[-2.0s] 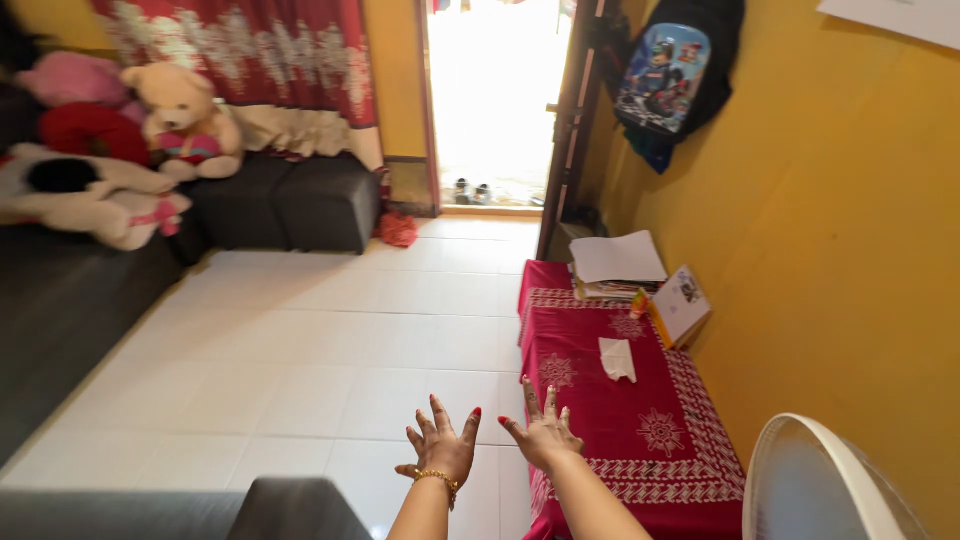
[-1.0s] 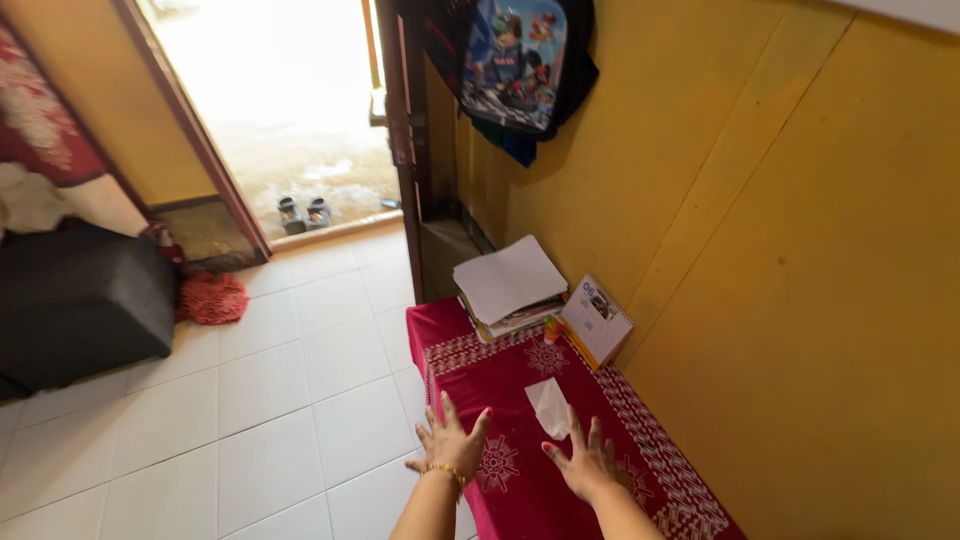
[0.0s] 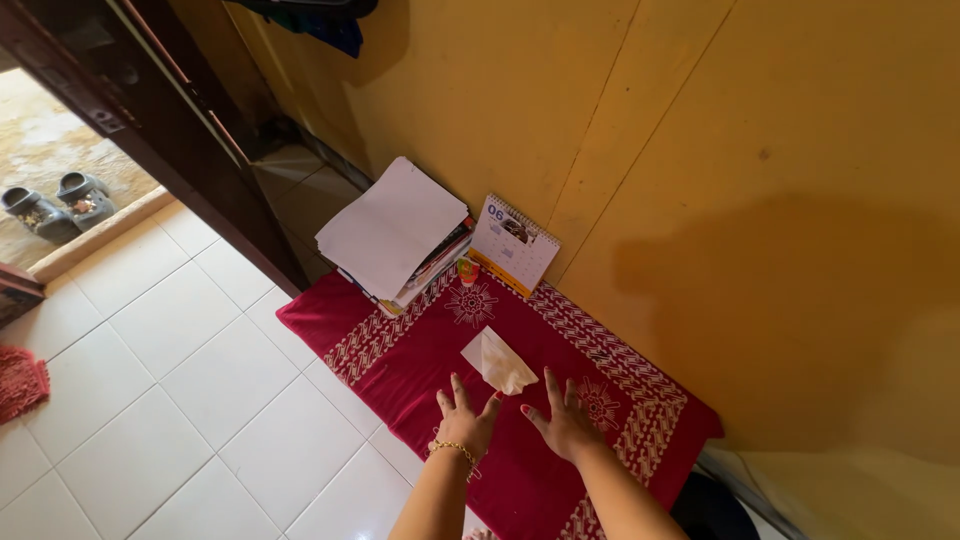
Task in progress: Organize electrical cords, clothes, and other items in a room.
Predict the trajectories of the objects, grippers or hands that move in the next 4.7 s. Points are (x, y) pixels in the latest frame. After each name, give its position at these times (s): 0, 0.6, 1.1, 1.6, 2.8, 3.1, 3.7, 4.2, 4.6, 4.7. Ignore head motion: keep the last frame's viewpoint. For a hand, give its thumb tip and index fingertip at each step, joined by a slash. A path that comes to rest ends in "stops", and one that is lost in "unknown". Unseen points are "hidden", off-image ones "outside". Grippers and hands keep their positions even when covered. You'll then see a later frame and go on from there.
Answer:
white paper tissue: (499, 361) (499, 361) (497, 359) (503, 368) (441, 295) (468, 262) (461, 226) (459, 242) (548, 318) (580, 348)
left hand: (497, 396)/(449, 373) (482, 389)/(444, 372) (493, 393)/(458, 382) (494, 397)/(461, 386) (464, 302)/(428, 304) (439, 248)/(406, 248) (456, 253)/(438, 228) (454, 254)/(452, 255) (546, 328)/(536, 310) (581, 358)/(567, 332)
right hand: (523, 407)/(549, 367) (504, 419)/(514, 383) (507, 409)/(508, 393) (515, 407)/(514, 410) (473, 316)/(488, 319) (467, 265)/(486, 267) (470, 224)/(473, 221) (454, 266)/(450, 238) (540, 341)/(539, 315) (584, 366)/(578, 350)

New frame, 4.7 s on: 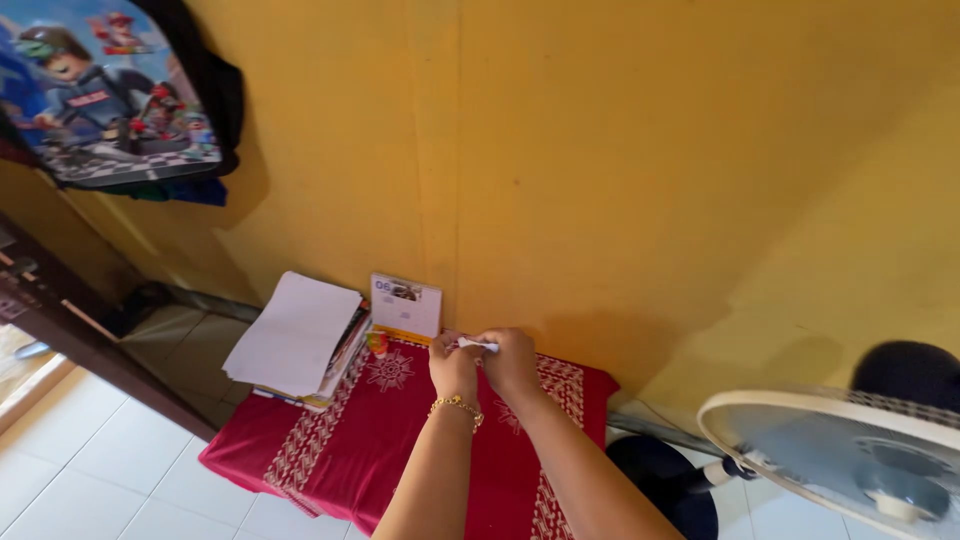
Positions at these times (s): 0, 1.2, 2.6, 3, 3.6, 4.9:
white paper tissue: (477, 345) outside outside outside hidden hidden
left hand: (478, 348)/(463, 336) outside outside outside unknown
right hand: (478, 347)/(470, 338) outside outside outside unknown

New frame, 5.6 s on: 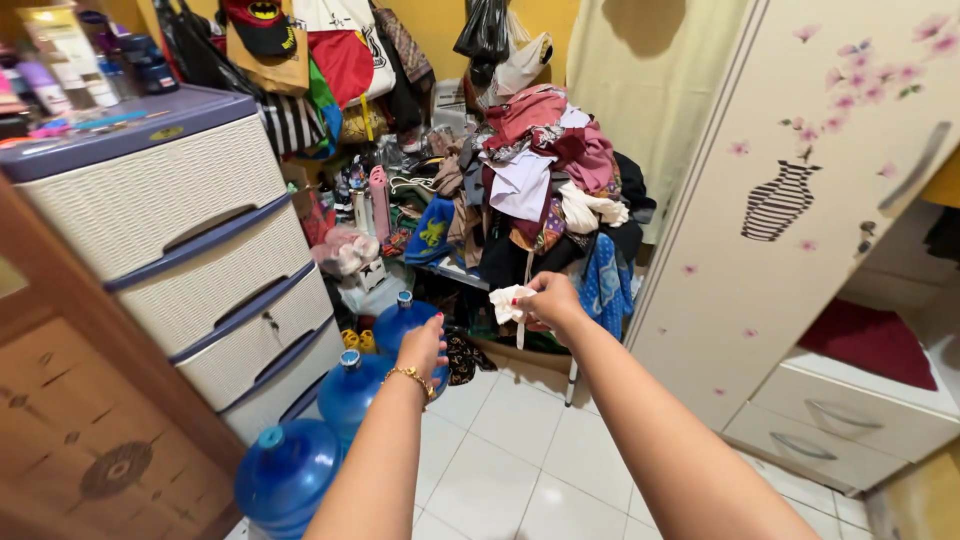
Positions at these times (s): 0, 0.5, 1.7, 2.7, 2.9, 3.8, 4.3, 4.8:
white paper tissue: (510, 303) (473, 223) (307, 122) (208, 82) (200, 81) (195, 58) (204, 78) hidden
left hand: (442, 316)/(446, 332) (422, 237)/(428, 253) (281, 132)/(294, 153) (207, 89)/(206, 96) (207, 95)/(207, 101) (202, 52)/(177, 45) (198, 56)/(188, 61) (198, 53)/(190, 62)
right hand: (515, 303)/(525, 297) (474, 220)/(481, 215) (308, 120)/(313, 115) (214, 83)/(210, 79) (202, 78)/(200, 77) (198, 54)/(193, 54) (205, 74)/(205, 76) (213, 94)/(205, 91)

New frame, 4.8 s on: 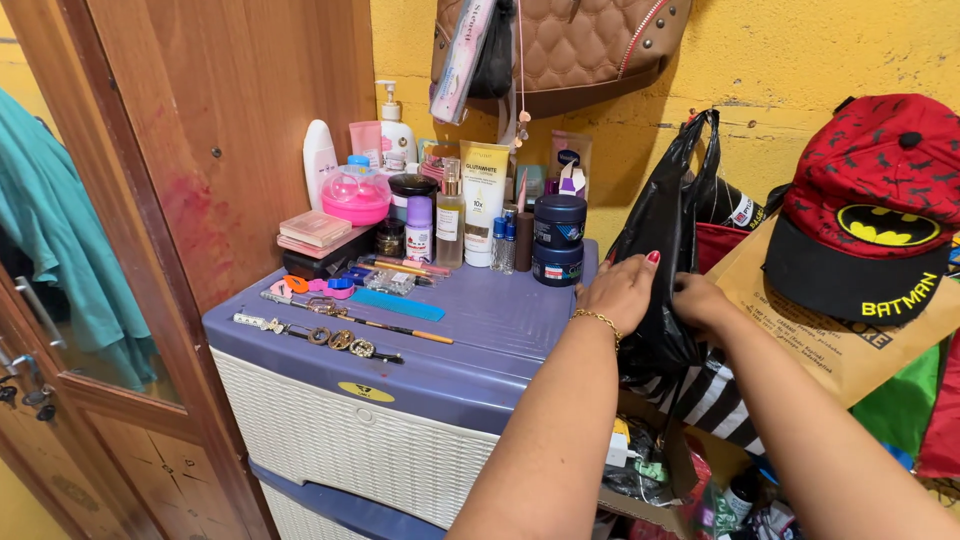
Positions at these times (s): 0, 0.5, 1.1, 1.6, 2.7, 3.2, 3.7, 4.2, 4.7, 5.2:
left hand: (652, 259)/(644, 258) (652, 251)/(644, 248) (457, 234)/(459, 238) (376, 273)/(378, 267) (413, 275)/(402, 256) (380, 258)/(372, 235) (228, 405)/(205, 362) outside unknown
right hand: (665, 298)/(664, 285) (685, 271)/(690, 263) (566, 254)/(554, 239) (508, 257)/(508, 261) (528, 276)/(554, 251) (483, 269)/(493, 267) (240, 432)/(238, 414) outside unknown

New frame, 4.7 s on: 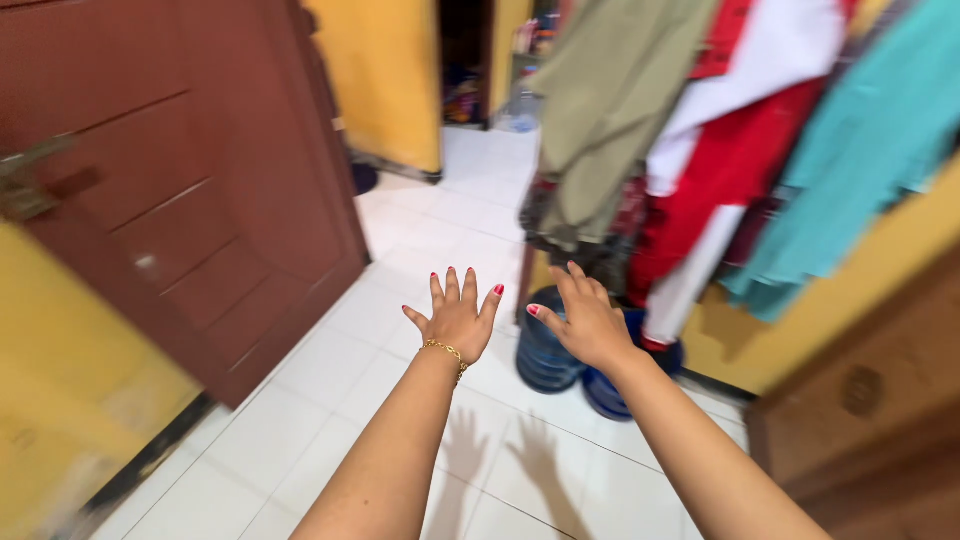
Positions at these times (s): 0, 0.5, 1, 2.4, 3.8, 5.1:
left hand: (500, 293)/(469, 271) (295, 302)/(255, 304) (347, 272)/(310, 271) outside/(695, 494) outside outside
right hand: (534, 313)/(555, 268) (341, 295)/(344, 254) (359, 272)/(361, 236) outside outside outside

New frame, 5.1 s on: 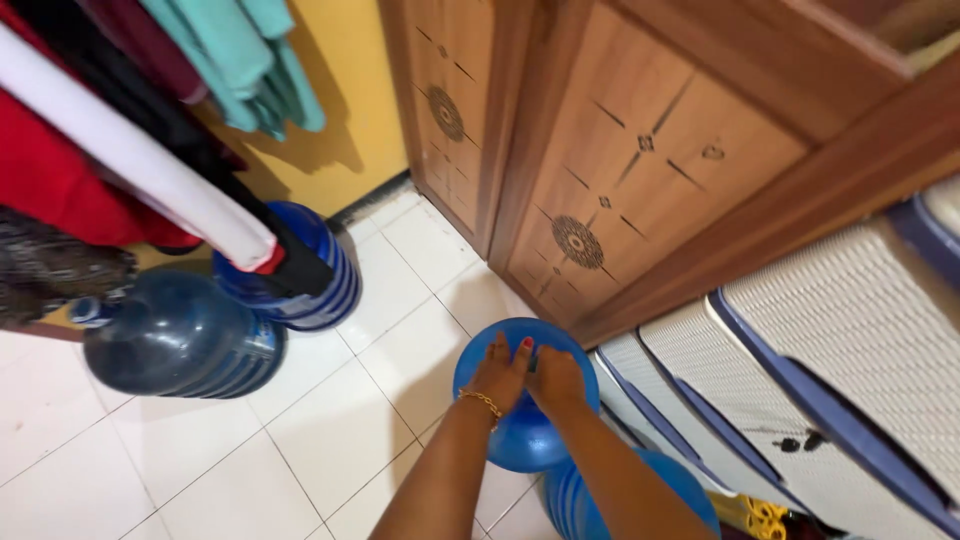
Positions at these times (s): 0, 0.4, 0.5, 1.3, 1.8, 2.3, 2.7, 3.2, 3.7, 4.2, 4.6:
blue water jug with teal cap: (525, 396) (468, 329) (444, 303) (393, 213) (391, 204) (382, 196) (379, 192) (379, 192) (379, 192) hidden hidden
left hand: (528, 346)/(498, 332) (437, 268)/(409, 264) (405, 242)/(381, 241) (350, 155)/(334, 161) (350, 147)/(331, 153) (361, 154)/(343, 157) (366, 156)/(342, 157) (339, 165)/(303, 170) (89, 314)/(57, 352) outside unknown
right hand: (524, 364)/(538, 361) (446, 300)/(469, 291) (423, 276)/(446, 264) (367, 178)/(381, 166) (367, 181)/(373, 161) (363, 175)/(362, 152) (368, 176)/(366, 133) (343, 173)/(346, 122) (128, 315)/(80, 253) outside unknown

